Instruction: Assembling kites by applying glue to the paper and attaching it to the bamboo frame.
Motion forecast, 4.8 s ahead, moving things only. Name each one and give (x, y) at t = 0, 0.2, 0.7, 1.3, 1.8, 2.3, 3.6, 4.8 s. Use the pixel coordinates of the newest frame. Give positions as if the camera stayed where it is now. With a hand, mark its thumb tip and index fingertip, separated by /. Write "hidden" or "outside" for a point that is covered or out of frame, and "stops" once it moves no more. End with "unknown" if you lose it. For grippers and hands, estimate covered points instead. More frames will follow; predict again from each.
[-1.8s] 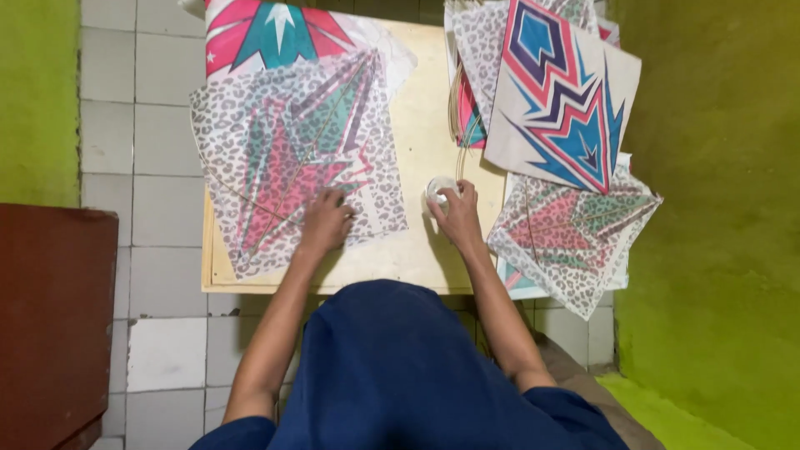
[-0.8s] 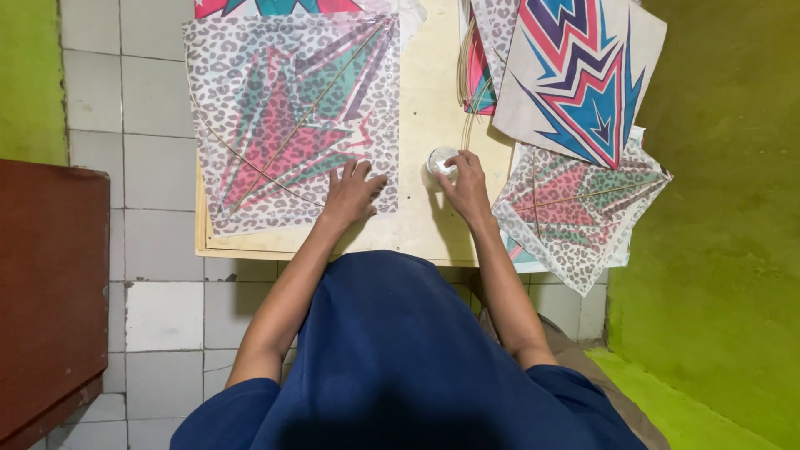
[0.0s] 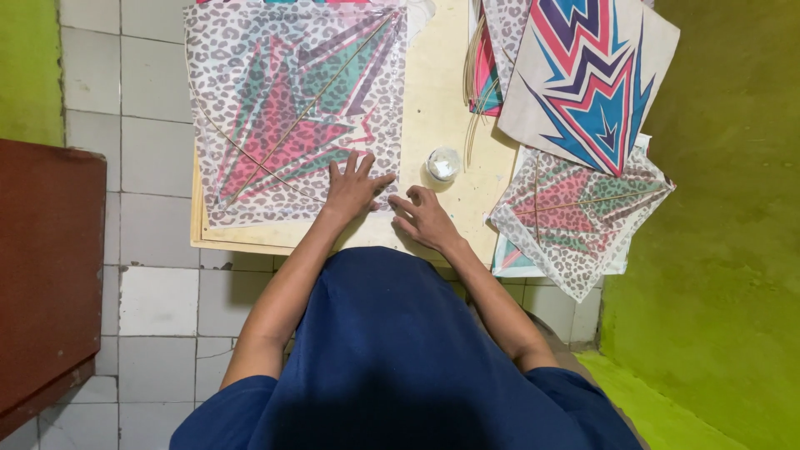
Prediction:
left hand: (376, 207)/(392, 178) (376, 207)/(392, 178) (373, 206)/(393, 172) (378, 209)/(383, 172) (384, 208)/(381, 164) stops
right hand: (396, 218)/(391, 199) (395, 218)/(391, 200) (391, 217)/(391, 200) (393, 220)/(392, 202) (395, 214)/(391, 199) (396, 220)/(391, 200) (391, 211)/(390, 180) (404, 206)/(399, 176)

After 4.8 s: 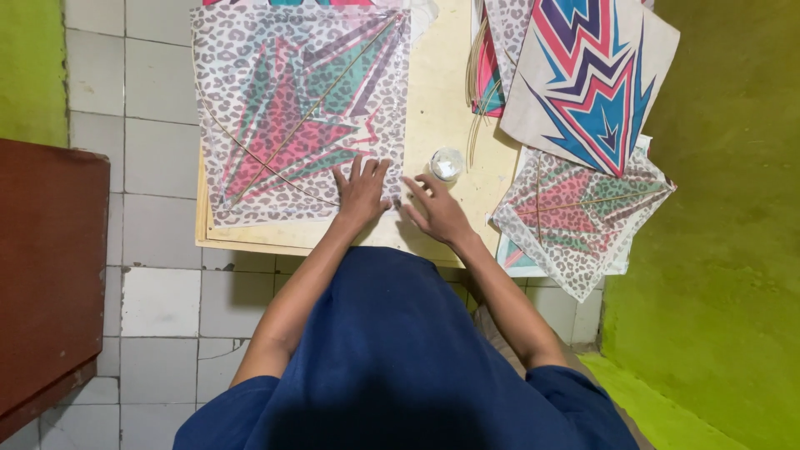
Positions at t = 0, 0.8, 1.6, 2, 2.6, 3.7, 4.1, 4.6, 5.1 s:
left hand: (388, 205)/(387, 161) (383, 221)/(379, 184) (370, 221)/(375, 172) stops
right hand: (407, 206)/(403, 177) (437, 168)/(450, 172) (411, 221)/(392, 201) (411, 224)/(390, 208) (409, 219)/(385, 198) (401, 217)/(384, 197) (398, 225)/(384, 215) (395, 223)/(385, 208) (395, 217)/(384, 204)

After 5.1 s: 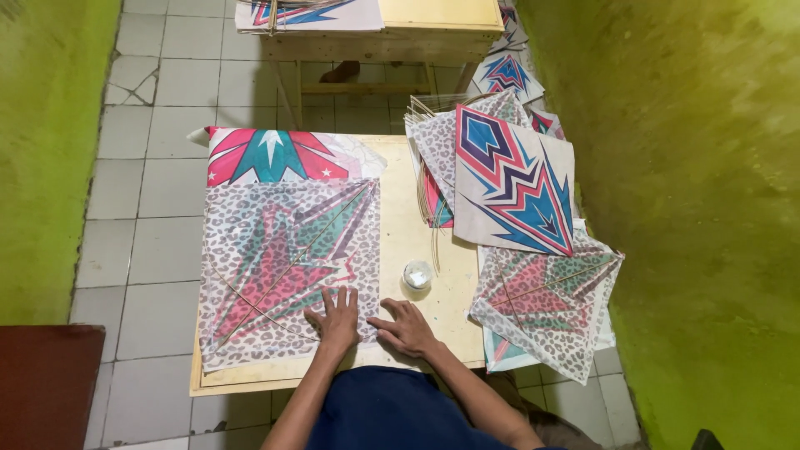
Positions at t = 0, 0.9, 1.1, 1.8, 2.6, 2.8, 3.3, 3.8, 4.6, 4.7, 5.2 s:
right hand: (378, 332)/(367, 321) (375, 326)/(370, 305) (375, 321)/(371, 296) (416, 286)/(422, 278) (415, 282)/(422, 286) (413, 286)/(421, 285) (410, 269)/(419, 261) (378, 328)/(375, 296) (376, 344)/(367, 326) (377, 343)/(368, 327) (375, 352)/(370, 331)

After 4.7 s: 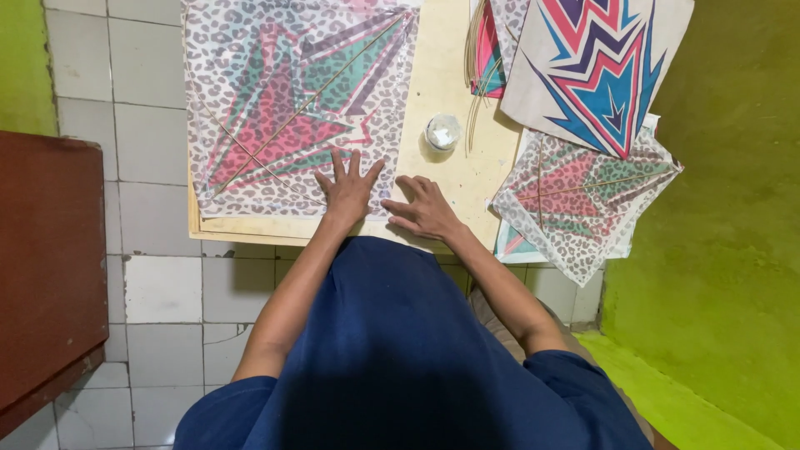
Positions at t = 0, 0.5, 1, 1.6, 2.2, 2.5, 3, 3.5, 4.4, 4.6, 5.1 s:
right hand: (389, 220)/(381, 202) (385, 229)/(382, 206) (392, 201)/(389, 180) (434, 152)/(446, 134) (430, 146)/(453, 131) (392, 193)/(393, 167) (384, 203)/(384, 182) (386, 198)/(386, 176) (384, 206)/(386, 182) (389, 216)/(386, 195) (389, 198)/(387, 176)

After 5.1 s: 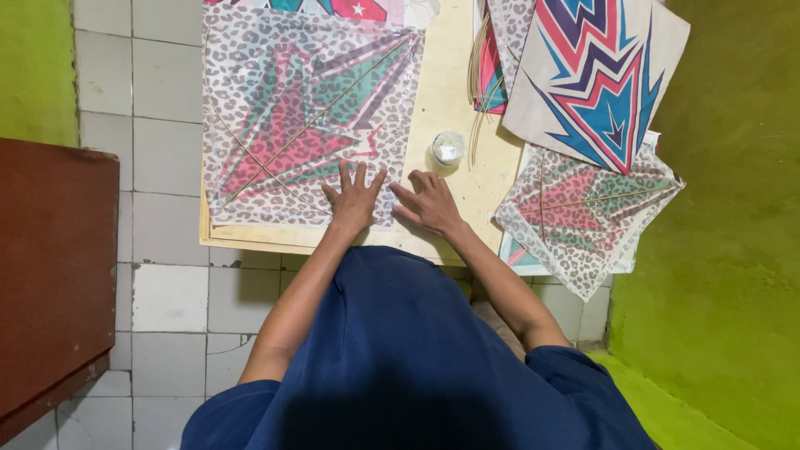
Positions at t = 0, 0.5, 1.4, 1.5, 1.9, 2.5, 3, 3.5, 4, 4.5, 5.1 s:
right hand: (393, 207)/(392, 185) (395, 207)/(390, 184) (402, 189)/(401, 166) (422, 170)/(424, 147) (442, 161)/(450, 157) (441, 160)/(450, 159) (448, 149)/(461, 142) (417, 199)/(399, 179) (409, 199)/(388, 185) (404, 202)/(390, 190) (409, 208)/(391, 199)

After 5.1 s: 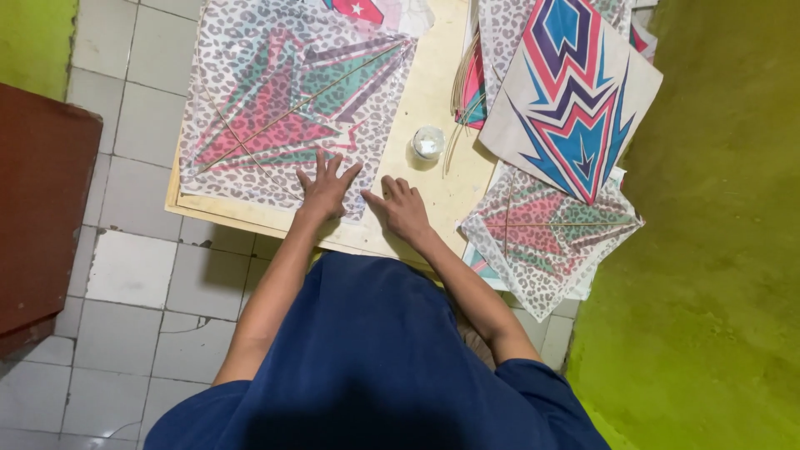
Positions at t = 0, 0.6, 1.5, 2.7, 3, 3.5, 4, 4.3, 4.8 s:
left hand: (341, 214)/(358, 166) (337, 212)/(361, 170) (339, 207)/(360, 169) (339, 218)/(361, 169) (338, 218)/(362, 168) (341, 216)/(363, 167) (338, 216)/(362, 168) (336, 217)/(360, 169) (342, 217)/(345, 205)
right hand: (380, 204)/(364, 192) (379, 208)/(364, 197) (371, 214)/(359, 204) (427, 159)/(434, 151) (393, 189)/(381, 164) (387, 197)/(370, 178) (393, 193)/(369, 175) (393, 208)/(372, 192) (416, 159)/(427, 151)

